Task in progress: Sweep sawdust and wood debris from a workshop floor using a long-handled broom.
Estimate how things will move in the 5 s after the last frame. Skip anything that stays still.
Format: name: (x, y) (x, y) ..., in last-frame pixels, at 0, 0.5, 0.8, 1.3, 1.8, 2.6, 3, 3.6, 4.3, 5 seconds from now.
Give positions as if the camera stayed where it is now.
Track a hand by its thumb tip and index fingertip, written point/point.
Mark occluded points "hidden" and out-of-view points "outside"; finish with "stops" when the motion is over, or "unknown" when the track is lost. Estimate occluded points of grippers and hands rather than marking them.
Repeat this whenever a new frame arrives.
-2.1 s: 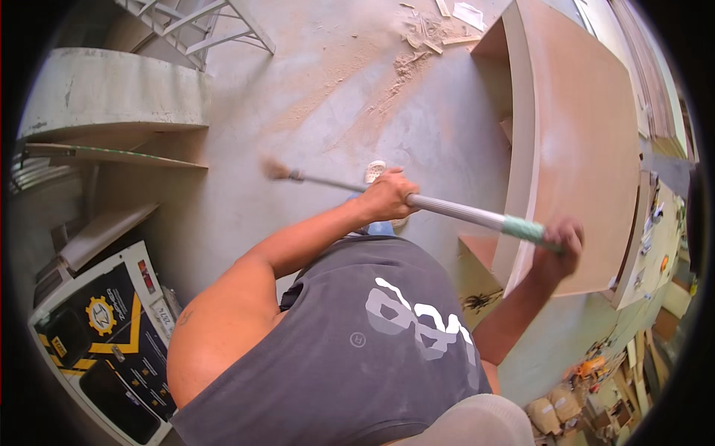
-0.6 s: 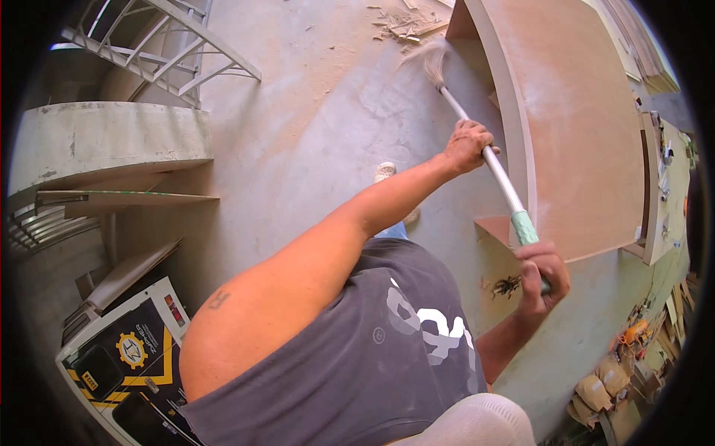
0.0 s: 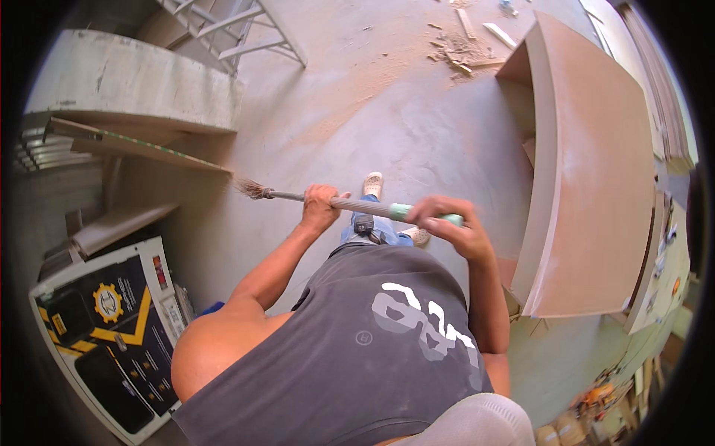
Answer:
long-handled broom with green grip: (341, 204) (436, 118) (417, 85) (257, 146) (348, 70) (387, 31) outside outside outside outside
left hand: (351, 198)/(335, 203) (468, 133)/(459, 133) (471, 112)/(449, 109) (286, 145)/(278, 153) (403, 79)/(395, 80) (413, 59)/(410, 56) outside outside (366, 17)/(366, 13) (362, 7)/(348, 8)
right hand: (433, 227)/(424, 228) (442, 182)/(441, 182) (521, 274)/(549, 266) (264, 152)/(266, 148) (295, 128)/(305, 119) (346, 36)/(366, 30) outside outside outside outside

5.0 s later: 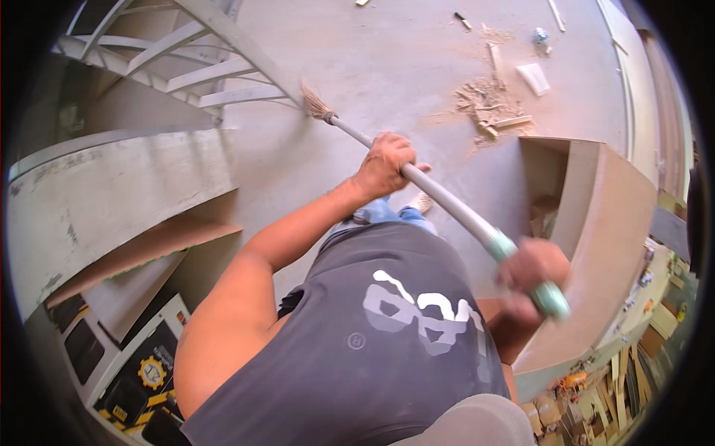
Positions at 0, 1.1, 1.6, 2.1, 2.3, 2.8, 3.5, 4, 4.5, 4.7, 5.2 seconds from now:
long-handled broom with green grip: (408, 171) (430, 32) (310, 17) outside outside outside outside outside outside outside outside
small rectangular wood block: (362, 2) (362, 2) (362, 2) outside outside outside stops
left hand: (431, 175)/(411, 170) (436, 38)/(431, 37) (319, 33)/(316, 30) outside outside (421, 3)/outside outside outside outside outside outside
right hand: (505, 298)/(519, 289) (585, 81)/(581, 67) outside unknown

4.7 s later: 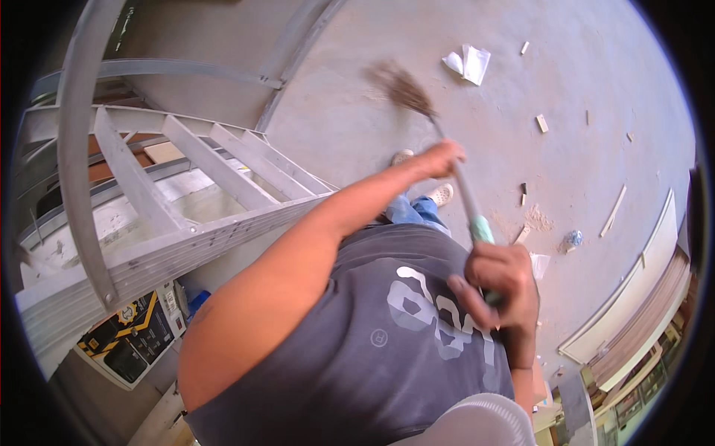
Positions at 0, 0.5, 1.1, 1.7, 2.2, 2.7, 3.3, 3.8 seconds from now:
long-handled broom with green grip: (458, 173) (549, 226) (453, 120) (459, 69) (408, 59) (502, 125) (413, 88) (508, 131)
left hand: (453, 168)/(459, 166) (538, 226)/(542, 228) (451, 114)/(453, 106) (465, 75)/(462, 72) (414, 61)/(405, 62) (517, 135)/(491, 133) (404, 89)/(407, 86) (496, 137)/(502, 137)
right hand: (457, 278)/(483, 290) (590, 393)/(586, 404) (437, 183)/(456, 188) (568, 240)/(574, 254) (482, 69)/(487, 70) unknown

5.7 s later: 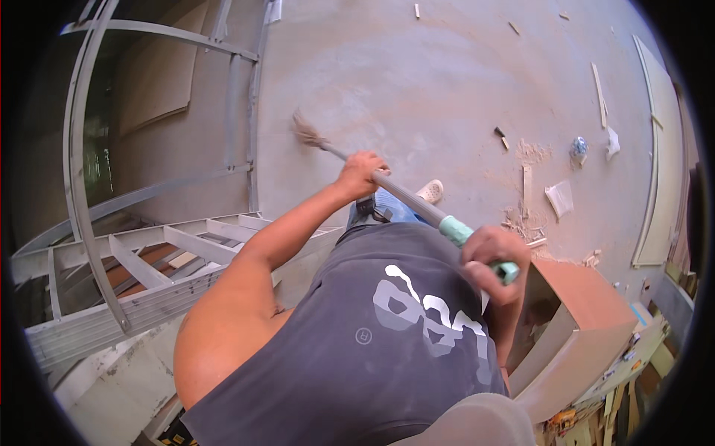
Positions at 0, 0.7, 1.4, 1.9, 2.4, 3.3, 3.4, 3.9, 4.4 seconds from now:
long-handled broom with green grip: (382, 181) (544, 166) (416, 24) outside outside outside outside (507, 32) outside
left hand: (386, 175)/(384, 172) (540, 174)/(544, 166) (435, 61)/(443, 58) (501, 20)/(507, 16) (360, 22)/(361, 14) outside outside (483, 64)/(497, 61) (561, 11)/(566, 5)
right hand: (469, 271)/(480, 268) (578, 419)/(603, 397) outside unknown

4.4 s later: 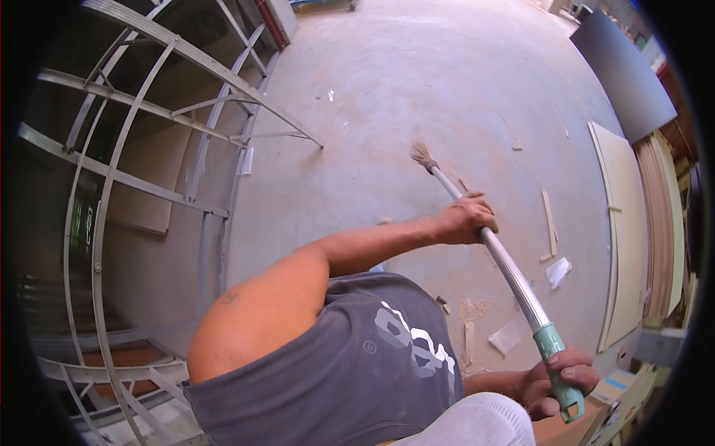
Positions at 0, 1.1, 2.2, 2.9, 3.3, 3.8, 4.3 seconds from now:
long-handled broom with green grip: (486, 234) (425, 11) outside outside outside outside outside
left hand: (483, 239)/(489, 231) (434, 27)/(427, 28) outside outside outside outside outside
right hand: (542, 410)/(567, 366) outside outside outside outside outside outside

